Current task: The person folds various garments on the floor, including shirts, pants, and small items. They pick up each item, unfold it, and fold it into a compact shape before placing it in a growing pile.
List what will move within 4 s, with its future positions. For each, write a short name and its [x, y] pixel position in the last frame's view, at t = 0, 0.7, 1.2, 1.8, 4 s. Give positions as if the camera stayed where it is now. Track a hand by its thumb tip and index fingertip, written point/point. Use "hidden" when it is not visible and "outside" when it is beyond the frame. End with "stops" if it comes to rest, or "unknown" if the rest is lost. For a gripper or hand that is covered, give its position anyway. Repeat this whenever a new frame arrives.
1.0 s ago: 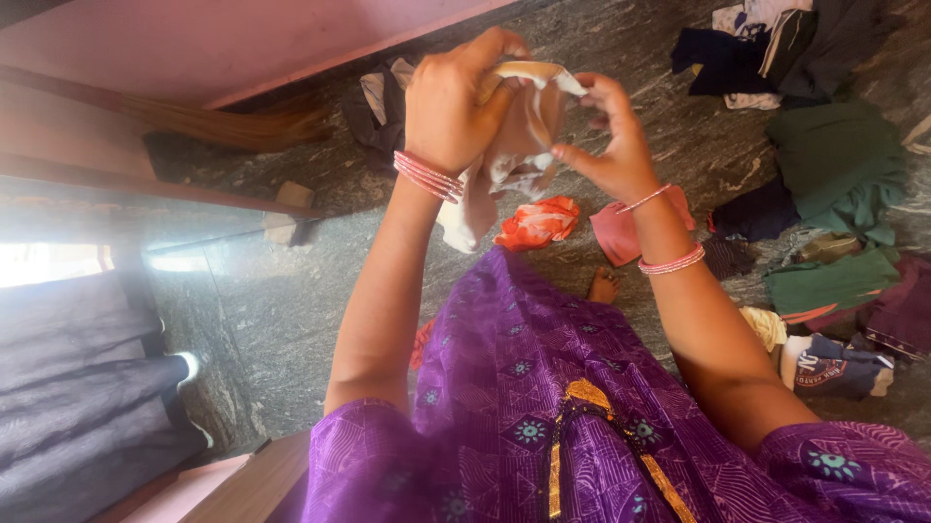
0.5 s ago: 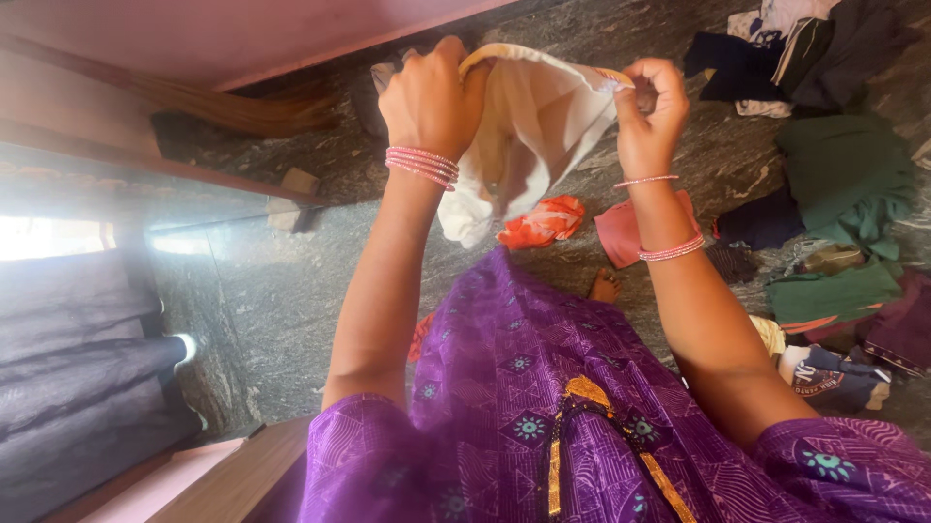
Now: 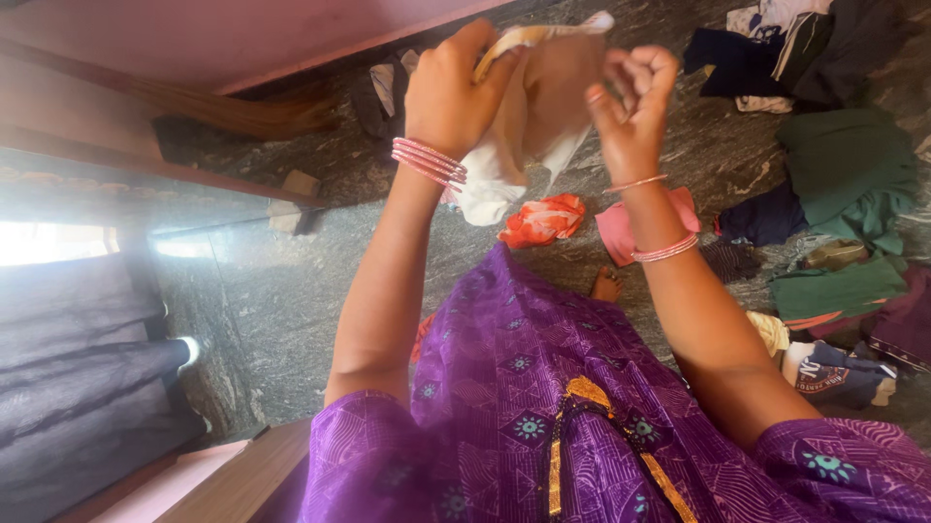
cream-colored pants: [531, 116] [561, 153] [574, 123] [595, 85] [462, 167]
left hand: [515, 52]/[492, 56] [582, 32]/[585, 8] [532, 14]/outside [481, 23]/[478, 42] [277, 83]/[264, 81]
right hand: [592, 94]/[633, 62] [560, 136]/[572, 128] [637, 163]/[661, 161] [772, 164]/[800, 158] [746, 189]/[754, 205]

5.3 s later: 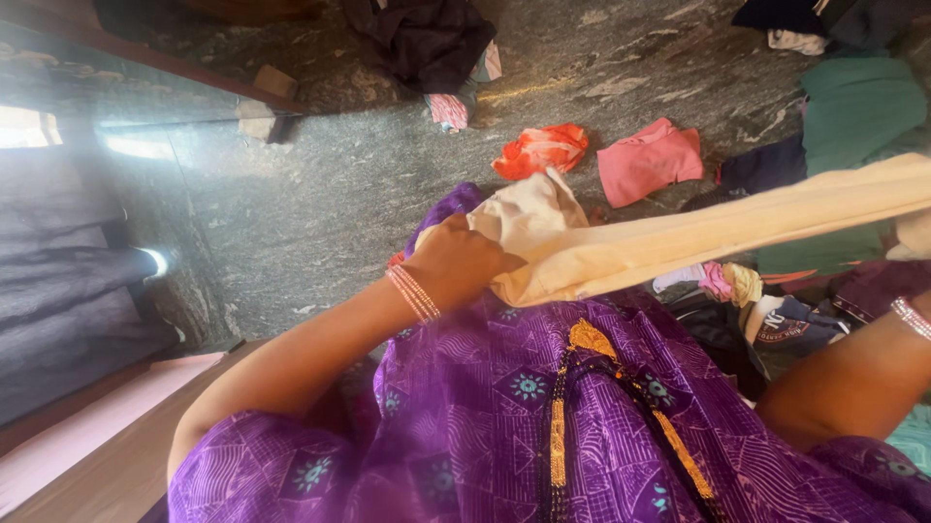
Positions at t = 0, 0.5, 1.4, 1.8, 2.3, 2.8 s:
cream-colored pants: [626, 250] [622, 227] [503, 202] [561, 243] [554, 244] [568, 231]
left hand: [486, 271]/[522, 260] [530, 301]/[558, 325] [504, 115]/[490, 63] [515, 265]/[546, 225] [503, 253]/[514, 242] [554, 192]/[569, 184]

